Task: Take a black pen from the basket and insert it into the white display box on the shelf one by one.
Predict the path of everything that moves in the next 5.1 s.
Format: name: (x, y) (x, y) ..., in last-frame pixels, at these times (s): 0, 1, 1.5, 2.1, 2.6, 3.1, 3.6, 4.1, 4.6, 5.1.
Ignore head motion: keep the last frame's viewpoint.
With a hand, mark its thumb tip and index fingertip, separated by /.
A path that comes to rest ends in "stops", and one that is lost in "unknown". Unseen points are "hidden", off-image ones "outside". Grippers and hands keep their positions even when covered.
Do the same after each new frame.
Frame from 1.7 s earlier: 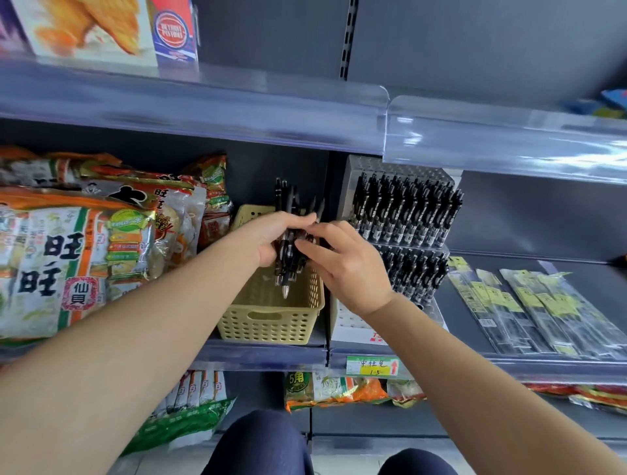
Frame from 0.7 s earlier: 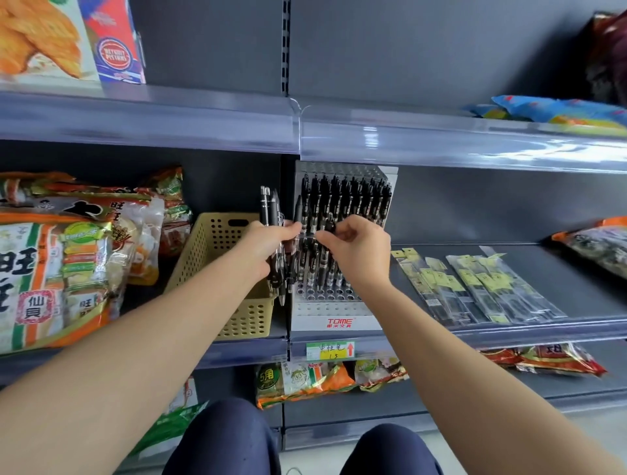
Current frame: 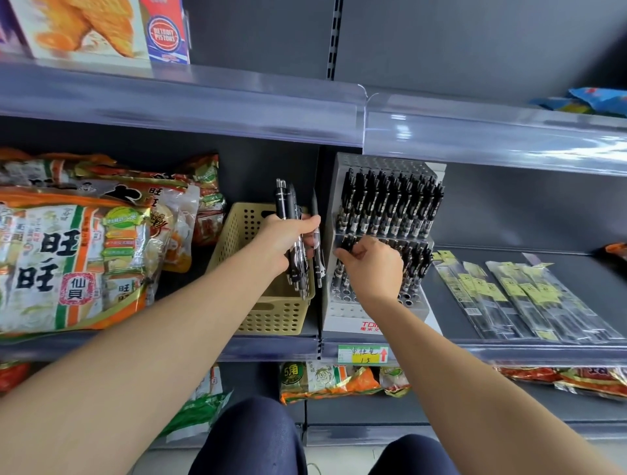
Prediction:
bunch of black pens: (297, 245) (307, 250) (335, 262) (365, 272) (368, 279) (367, 276) (364, 275) (354, 273) stops
black pen: hidden (336, 238) (365, 234) (443, 254) (432, 269) (424, 277) hidden hidden hidden hidden
black pen: hidden hidden hidden hidden hidden hidden hidden (370, 269) (426, 237) (429, 266)
left hand: (324, 223)/(307, 222) (331, 225)/(329, 231) (359, 223)/(357, 239) (407, 247)/(358, 238) (405, 248)/(357, 242) (404, 247)/(357, 246) (397, 240)/(350, 243) (396, 230)/(357, 247) (383, 231)/(363, 246) (388, 234)/(344, 235)
right hand: (336, 244)/(352, 257) (330, 251)/(339, 227) (367, 226)/(367, 225) (441, 244)/(449, 249) (434, 261)/(442, 265) (425, 274)/(437, 292) (401, 269)/(407, 249) (397, 269)/(374, 253) (428, 224)/(440, 246) (425, 250)/(441, 272)

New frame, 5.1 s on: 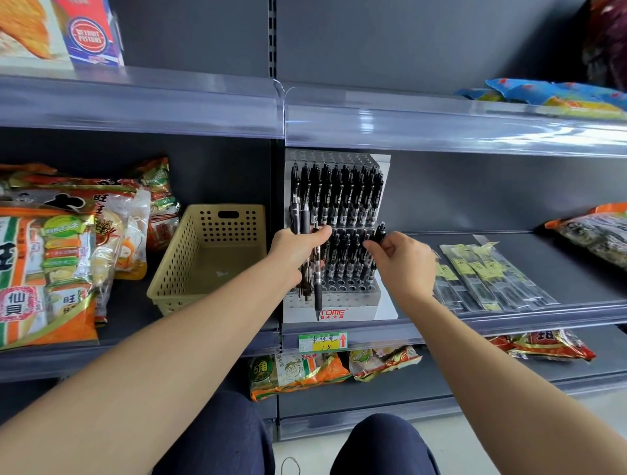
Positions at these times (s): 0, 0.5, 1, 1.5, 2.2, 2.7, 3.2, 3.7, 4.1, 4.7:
bunch of black pens: (309, 262) (306, 257) (306, 258) (310, 256) (304, 244) (306, 248) (307, 257) (311, 259) (310, 261) (302, 269)
black pen: (373, 251) (370, 262) (365, 264) hidden hidden hidden hidden hidden hidden hidden
black pen: hidden hidden hidden (325, 277) (362, 243) (361, 255) (361, 264) (358, 268) hidden hidden
left hand: (332, 223)/(296, 229) (332, 223)/(306, 229) (334, 224)/(306, 227) (342, 224)/(309, 226) (320, 209)/(311, 231) (319, 231)/(315, 237) (319, 238)/(316, 241) (326, 230)/(305, 232) (316, 226)/(301, 234) (311, 228)/(292, 242)
right hand: (368, 236)/(384, 255) (362, 254)/(381, 273) (357, 258)/(374, 272) (345, 263)/(346, 274) (360, 235)/(364, 236) (360, 239)/(363, 243) (359, 261)/(363, 275) (356, 262)/(362, 274) (333, 269)/(334, 243) (332, 254)/(311, 248)

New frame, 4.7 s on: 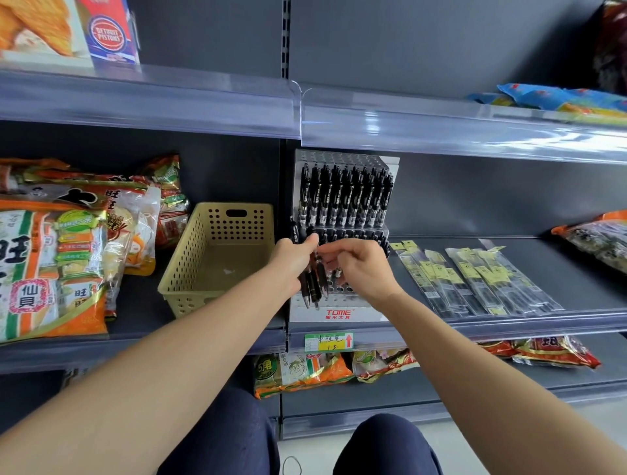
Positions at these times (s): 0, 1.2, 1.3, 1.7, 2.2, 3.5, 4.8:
bunch of black pens: (311, 268) (313, 247) (312, 247) (303, 245) (293, 243) hidden hidden
black pen: (322, 272) (362, 245) (361, 247) (360, 262) (358, 266) hidden hidden
black pen: hidden (333, 259) (333, 260) (330, 256) (325, 253) (348, 233) (341, 263)
black pen: hidden hidden hidden (290, 238) (280, 237) (275, 238) (290, 246)
left hand: (321, 228)/(301, 242) (321, 248)/(315, 246) (322, 250)/(316, 247) (310, 243)/(289, 237) (303, 241)/(281, 236) (294, 220)/(285, 238) (295, 235)/(295, 229)
right hand: (341, 254)/(320, 248) (365, 227)/(375, 250) (364, 229)/(372, 251) (358, 244)/(372, 266) (358, 251)/(369, 268) (357, 213)/(361, 228) (340, 247)/(347, 256)

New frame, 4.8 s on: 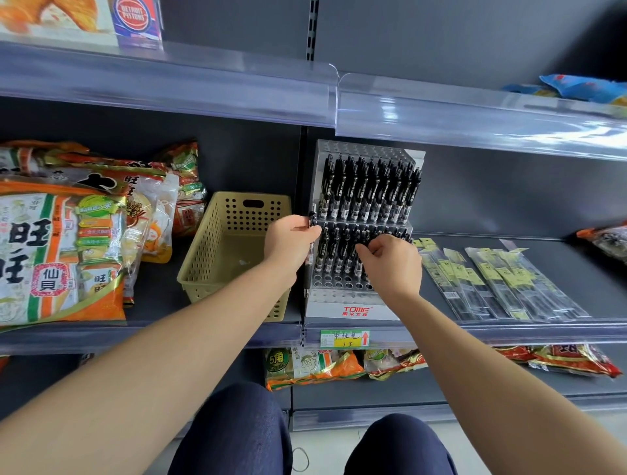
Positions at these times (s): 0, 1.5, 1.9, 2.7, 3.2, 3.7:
black pen: (311, 240) (358, 236) (355, 248) (351, 266) (352, 264) (361, 269)
left hand: (317, 229)/(316, 222) (316, 236)/(322, 243) (295, 242)/(301, 248) (294, 240)/(303, 246) (294, 238)/(303, 245) (299, 237)/(309, 246)
right hand: (362, 242)/(369, 252) (354, 230)/(362, 229) (355, 235)/(363, 239) (351, 261)/(365, 282) (353, 256)/(364, 278) (361, 265)/(377, 284)

